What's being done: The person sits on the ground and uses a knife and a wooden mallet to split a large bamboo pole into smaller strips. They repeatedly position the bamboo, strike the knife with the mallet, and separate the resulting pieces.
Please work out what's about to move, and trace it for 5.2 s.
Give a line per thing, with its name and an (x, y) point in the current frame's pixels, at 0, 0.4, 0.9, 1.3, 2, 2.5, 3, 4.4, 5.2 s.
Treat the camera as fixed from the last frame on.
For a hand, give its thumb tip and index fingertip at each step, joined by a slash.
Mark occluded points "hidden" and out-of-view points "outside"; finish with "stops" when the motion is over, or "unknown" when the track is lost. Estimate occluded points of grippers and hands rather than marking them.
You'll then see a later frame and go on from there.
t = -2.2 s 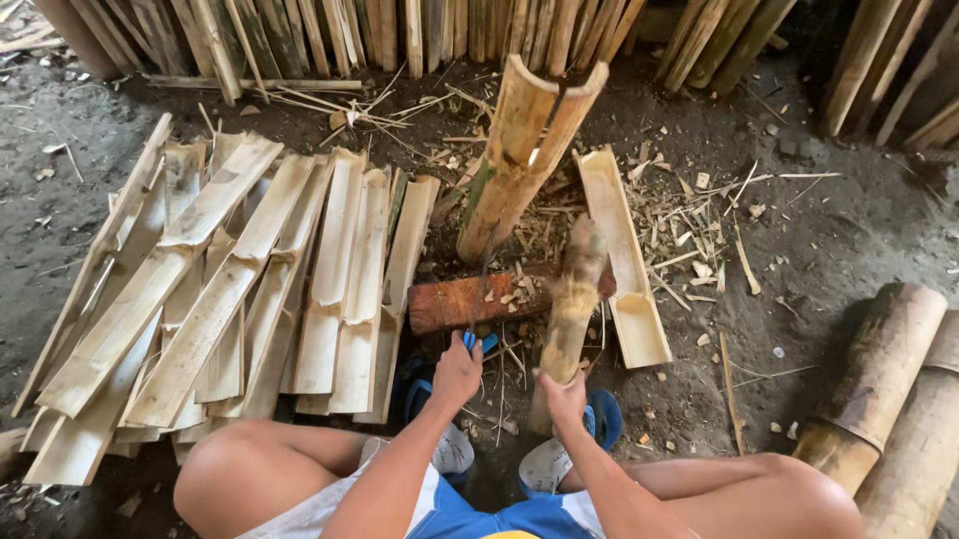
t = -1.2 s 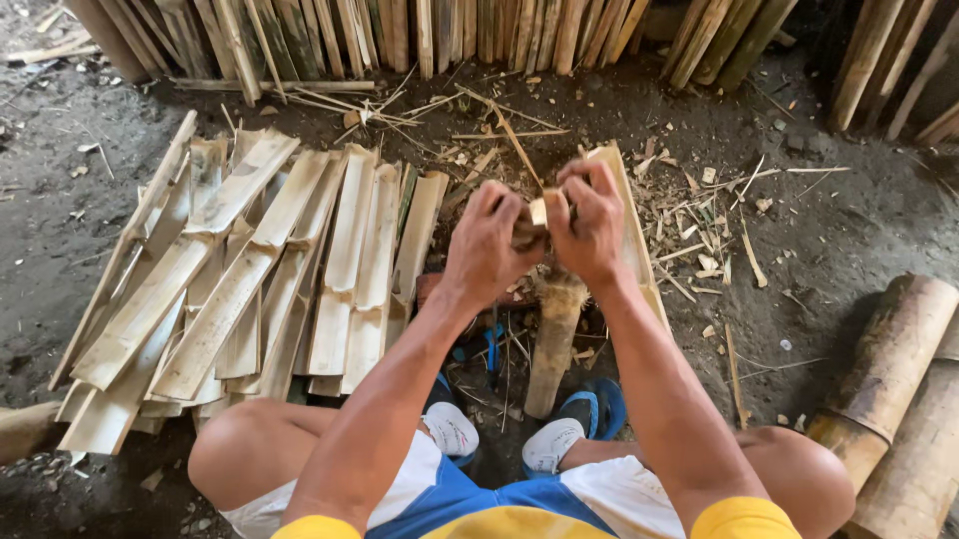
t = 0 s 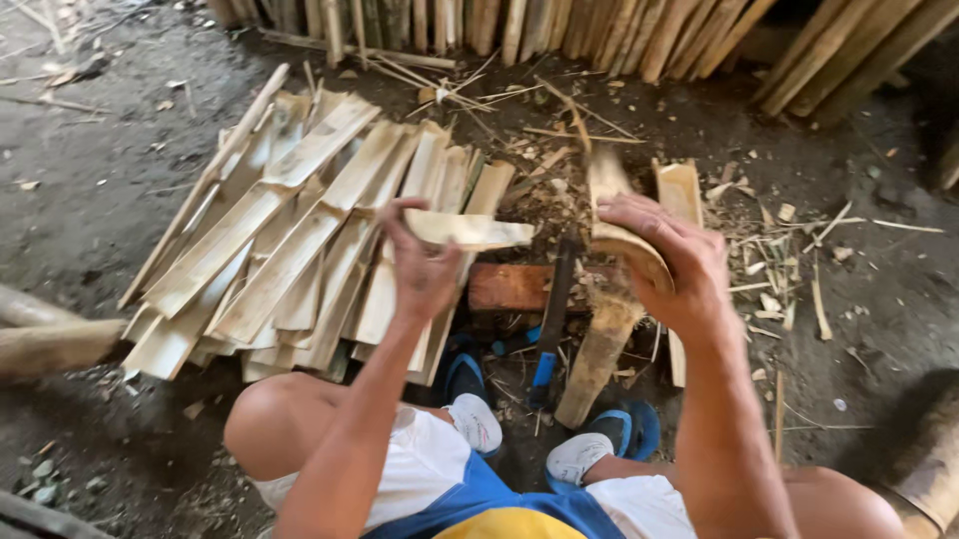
knife with blue handle: (554, 314) (554, 314) (554, 314) (554, 314) (554, 314) (554, 314) (554, 314) (553, 316) (531, 264)
bamboo strip with green streak: (465, 231) (403, 188) (386, 225) (373, 235) stops
tan bamboo strip: (617, 217) (492, 147) (426, 250) (417, 254) stops
half bamboo section with green back: (682, 240) (682, 240) (682, 240) (682, 240) (682, 240) (704, 267) (816, 250) (635, 151) (612, 178)
left hand: (452, 237)/(416, 199) (395, 267)/(362, 230) (365, 355)/(369, 350) (508, 334)/(509, 329) (648, 374)/(648, 371) (654, 385)/(654, 379) (740, 322)/(726, 247) (556, 377)/(539, 372) (534, 329)/(547, 321)
right hand: (622, 239)/(610, 206) (478, 248)/(463, 224) (404, 393)/(380, 335) (558, 300)/(560, 288) (712, 374)/(713, 377) (693, 369)/(699, 363) (777, 287)/(775, 278) (624, 192)/(641, 163) (644, 124)/(619, 118)

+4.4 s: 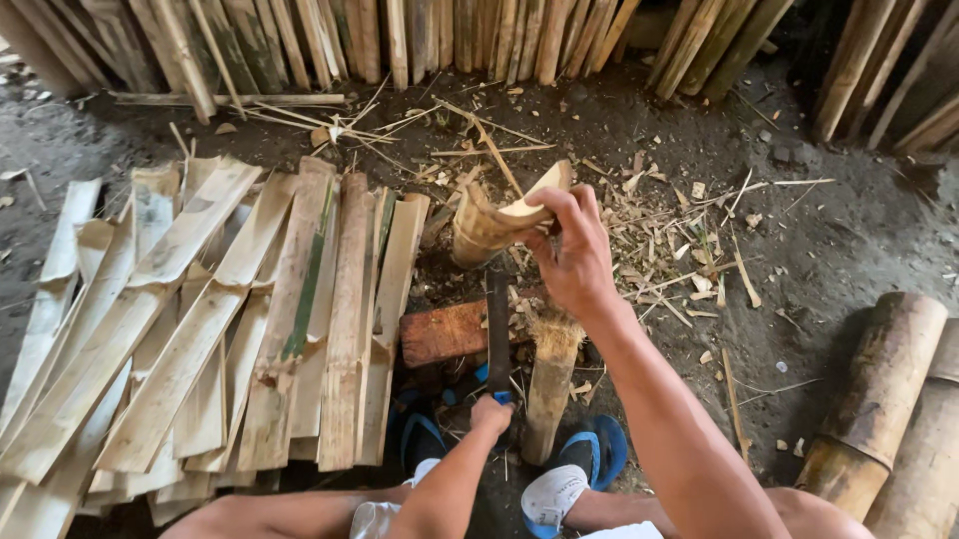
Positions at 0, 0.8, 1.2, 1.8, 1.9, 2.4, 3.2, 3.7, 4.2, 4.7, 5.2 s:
knife with blue handle: (498, 337) (445, 339) (485, 317) (502, 312) (502, 313) (490, 304) (487, 312) (474, 327) (427, 243) (430, 238) (467, 363)
wooden club mallet: (550, 374) (550, 374) (550, 374) (550, 374) (550, 374) (550, 374) (759, 123) (466, 149) (745, 56) (622, 97) (522, 299)
half bamboo section with green back: (502, 217) (480, 257) (470, 262) (476, 274) (474, 278) (434, 285) stops
left hand: (513, 401)/(496, 399) (460, 394)/(475, 378) (493, 401)/(510, 389) (511, 397)/(523, 388) (510, 396)/(523, 387) (499, 396)/(517, 389) (509, 388)/(526, 381) (487, 378)/(491, 380) (435, 311)/(427, 309) (441, 313)/(432, 309) (468, 393)/(444, 383)
right hand: (524, 225)/(533, 196) (523, 158)/(499, 152) (512, 152)/(491, 142) (498, 156)/(495, 144) (497, 157)/(495, 145) (572, 245)/(591, 214) (661, 232)/(748, 153) (574, 286)/(600, 173) (556, 216)/(597, 95) (578, 173)/(677, 35) (559, 363)/(580, 313)

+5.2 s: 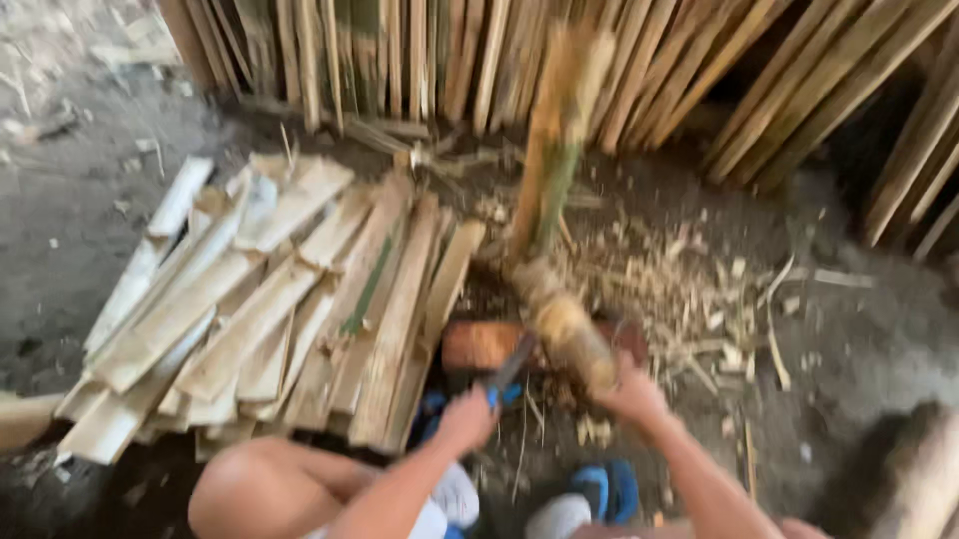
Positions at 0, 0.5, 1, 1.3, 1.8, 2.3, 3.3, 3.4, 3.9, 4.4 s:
wooden club mallet: (565, 322) (586, 349) (549, 350) stops
half bamboo section with green back: (557, 142) (557, 142) (557, 142) (520, 157) (543, 113) (589, 158) (553, 248) (552, 266) (535, 263) (443, 271)
pale bamboo strip: hidden hidden hidden hidden hidden hidden hidden hidden (543, 307) (598, 311)
left hand: (498, 403)/(476, 391) (497, 415)/(478, 408) (484, 316)/(483, 323) (489, 307)/(487, 310) (461, 272)/(464, 282) (509, 264)/(507, 271) (551, 204)/(548, 208) (536, 206)/(537, 207) (515, 229)/(505, 246) (342, 260)/(337, 239)
right hand: (590, 390)/(616, 346) (563, 390)/(602, 364) (508, 295)/(528, 277) (519, 286)/(527, 290) (515, 265)/(510, 270) (518, 328)/(514, 308) (527, 245)/(552, 226) (546, 251)/(556, 247) (580, 313)/(574, 320) (700, 331)/(692, 350)

